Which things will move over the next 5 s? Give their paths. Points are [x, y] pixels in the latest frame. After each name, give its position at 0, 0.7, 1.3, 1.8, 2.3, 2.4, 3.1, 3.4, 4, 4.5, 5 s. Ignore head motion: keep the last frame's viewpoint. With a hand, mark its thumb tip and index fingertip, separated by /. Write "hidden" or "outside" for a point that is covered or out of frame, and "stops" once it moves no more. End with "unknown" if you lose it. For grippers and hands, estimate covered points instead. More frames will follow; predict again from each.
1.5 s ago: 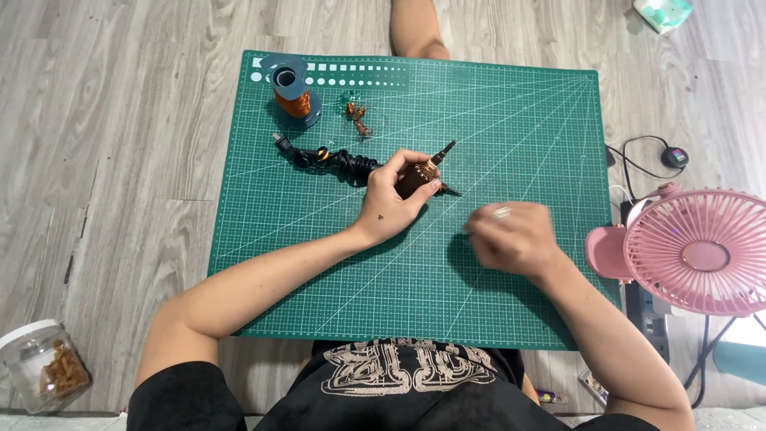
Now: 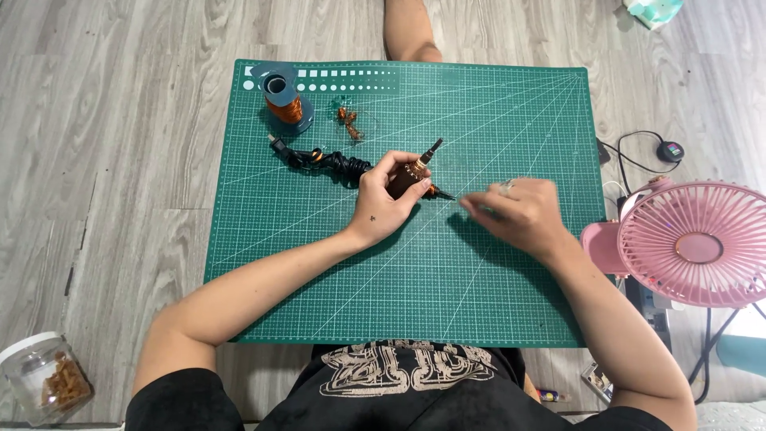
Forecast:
motor armature with copper windings: [405, 178] [402, 177] [407, 186] [417, 194] [414, 194] [414, 196] [418, 204] [422, 210] [425, 217] [426, 224] [416, 213]
left hand: [429, 181]/[423, 162] [426, 177]/[420, 159] [433, 187]/[429, 167] [444, 201]/[441, 181] [441, 196]/[439, 188] [442, 198]/[439, 189] [440, 204]/[438, 195] [442, 207]/[441, 200] [446, 218]/[438, 205] [446, 222]/[440, 212] [438, 214]/[437, 206]
right hand: [469, 196]/[473, 199] [514, 210]/[515, 212] [515, 181]/[509, 157] [453, 204]/[452, 196] [456, 201]/[449, 197] [456, 201]/[451, 197] [458, 220]/[444, 220] [461, 215]/[448, 215] [472, 212]/[448, 210] [483, 200]/[452, 194] [481, 191]/[465, 189]

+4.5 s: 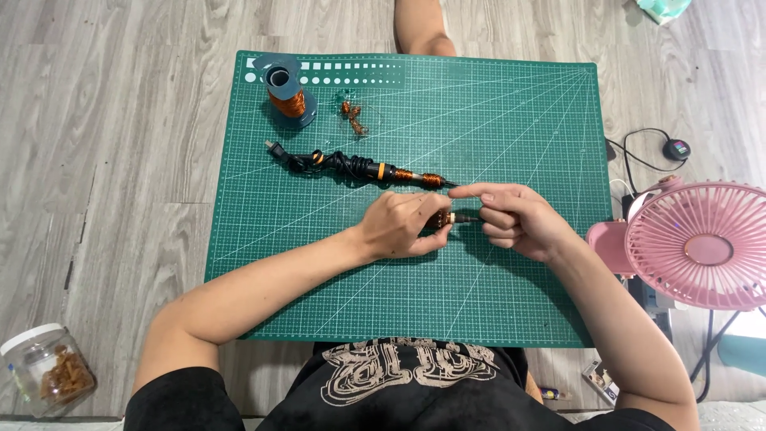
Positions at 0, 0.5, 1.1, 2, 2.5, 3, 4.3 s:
motor armature with copper windings: [429, 221] [419, 210] [403, 179] [432, 209] [433, 214] [430, 217] [424, 200]
left hand: [449, 220]/[444, 210] [442, 212]/[441, 204] [426, 173]/[424, 168] [450, 213]/[449, 200] [452, 220]/[446, 208] [448, 222]/[445, 212] [443, 201]/[444, 190]
right hand: [487, 198]/[455, 192] [485, 189]/[469, 187] [472, 205]/[466, 206] [466, 211]/[462, 213] [469, 195]/[461, 194] [479, 185]/[468, 180] [460, 209]/[450, 207]

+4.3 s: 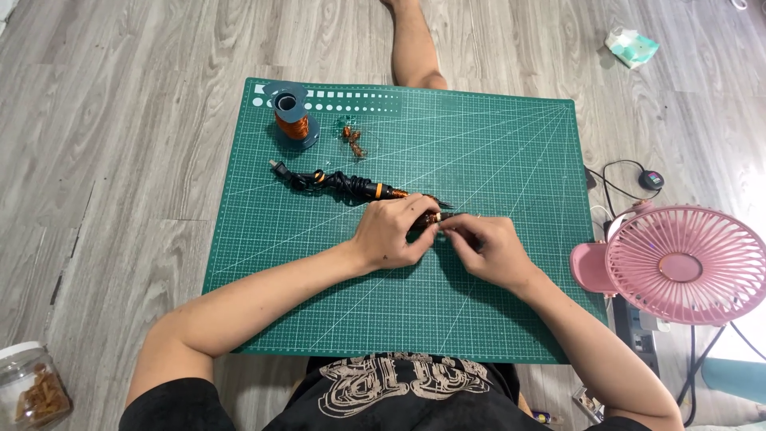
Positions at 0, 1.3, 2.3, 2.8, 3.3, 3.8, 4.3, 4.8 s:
motor armature with copper windings: [418, 223] [424, 232] [421, 249] [429, 242] [414, 218] [416, 218] [418, 226] [424, 242]
left hand: [435, 224]/[437, 214] [439, 236]/[443, 220] [433, 246]/[444, 238] [439, 241]/[450, 232] [437, 226]/[442, 204] [437, 231]/[443, 211] [438, 236]/[444, 217] [434, 246]/[443, 228]
right hand: [451, 232]/[442, 230] [456, 213]/[457, 213] [450, 231]/[453, 230] [456, 229]/[459, 227] [451, 217]/[453, 215] [453, 215]/[451, 219] [451, 220]/[459, 191] [451, 248]/[452, 226]

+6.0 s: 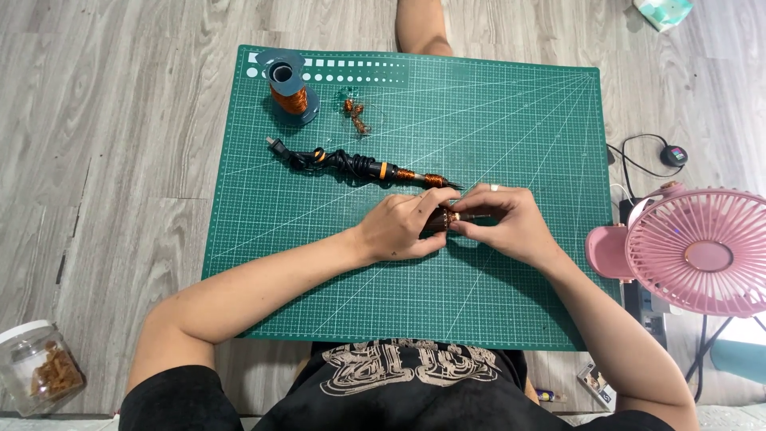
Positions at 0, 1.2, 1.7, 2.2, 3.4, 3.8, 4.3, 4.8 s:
motor armature with copper windings: [433, 220] [429, 222] [427, 226] [430, 226] [437, 235] stops
small tangle of thin wire: hidden [499, 175] [417, 137] [393, 112] [383, 106] stops
left hand: [439, 225]/[456, 192] [439, 223]/[450, 204] [437, 227]/[445, 212] [439, 230]/[448, 214] [454, 240]/[454, 237] [454, 242]/[455, 229] [451, 244]/[452, 226] [450, 247]/[450, 228]
right hand: [454, 228]/[455, 210] [499, 186]/[506, 169] [429, 140]/[424, 131] [433, 131]/[417, 93] [578, 158]/[584, 148] [562, 147]/[573, 126] [489, 180]/[482, 183] [480, 203]/[491, 206]

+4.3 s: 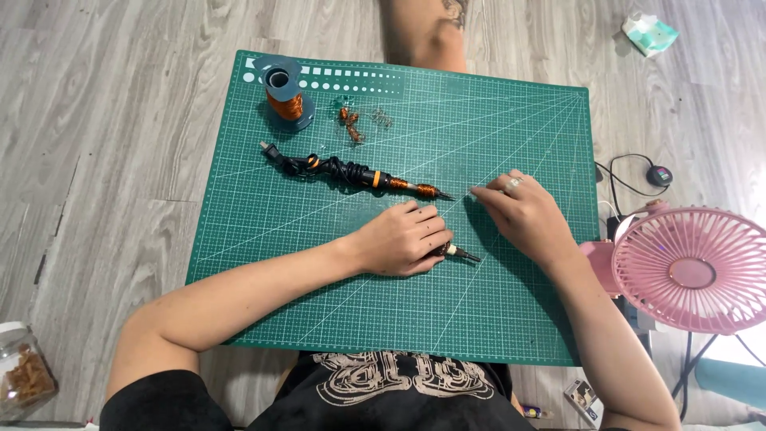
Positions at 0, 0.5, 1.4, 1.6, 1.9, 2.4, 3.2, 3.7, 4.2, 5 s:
left hand: [444, 255]/[446, 236] [443, 257]/[444, 238] [411, 192]/[414, 187] [413, 186]/[414, 182] [415, 182]/[415, 178] [412, 170]/[426, 166] [413, 183]/[422, 175] [403, 157]/[422, 149] [411, 183]/[431, 171] [394, 165]/[419, 158]
right hand: [484, 192]/[476, 195] [474, 214]/[485, 218] [477, 223]/[470, 221] [482, 223]/[472, 224] [491, 216]/[480, 216] [510, 193]/[497, 202] [531, 174]/[526, 137] [527, 177]/[521, 151] [571, 163]/[584, 121] [577, 201]/[562, 182]

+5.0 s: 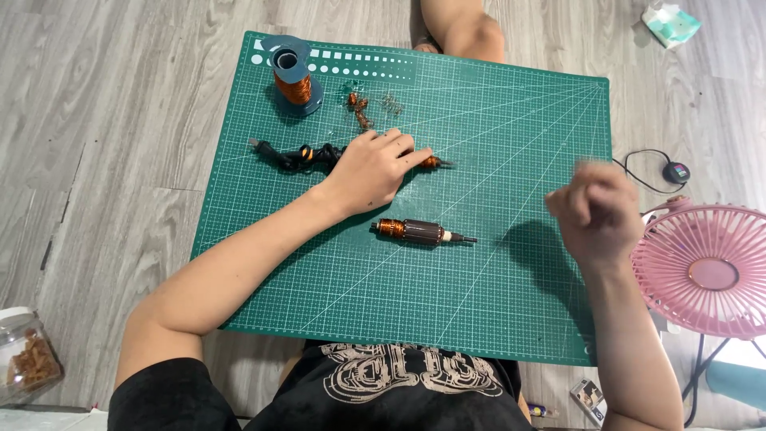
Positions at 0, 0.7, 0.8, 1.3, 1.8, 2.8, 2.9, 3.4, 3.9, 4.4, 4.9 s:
soldering iron with bundled black cord: [354, 158] [340, 149] [340, 153] [342, 150] [343, 150] [350, 147] stops
left hand: [403, 158]/[429, 151] [389, 144]/[413, 120] [388, 152]/[414, 131] [390, 158]/[413, 137] [391, 158]/[415, 133] [455, 212]/[449, 198] [458, 217]/[457, 203] [463, 226]/[466, 227] [454, 202]/[457, 201] [453, 195]/[459, 200] [449, 204]/[456, 198]
right hand: [592, 199]/[578, 178] [542, 206]/[526, 218] [561, 196]/[539, 203] [668, 179]/[680, 145] [637, 179]/[663, 118] [519, 197]/[505, 160] [523, 197]/[509, 161] [505, 202]/[513, 167] [483, 202]/[504, 207] [455, 212]/[461, 208] [465, 206]/[463, 202]

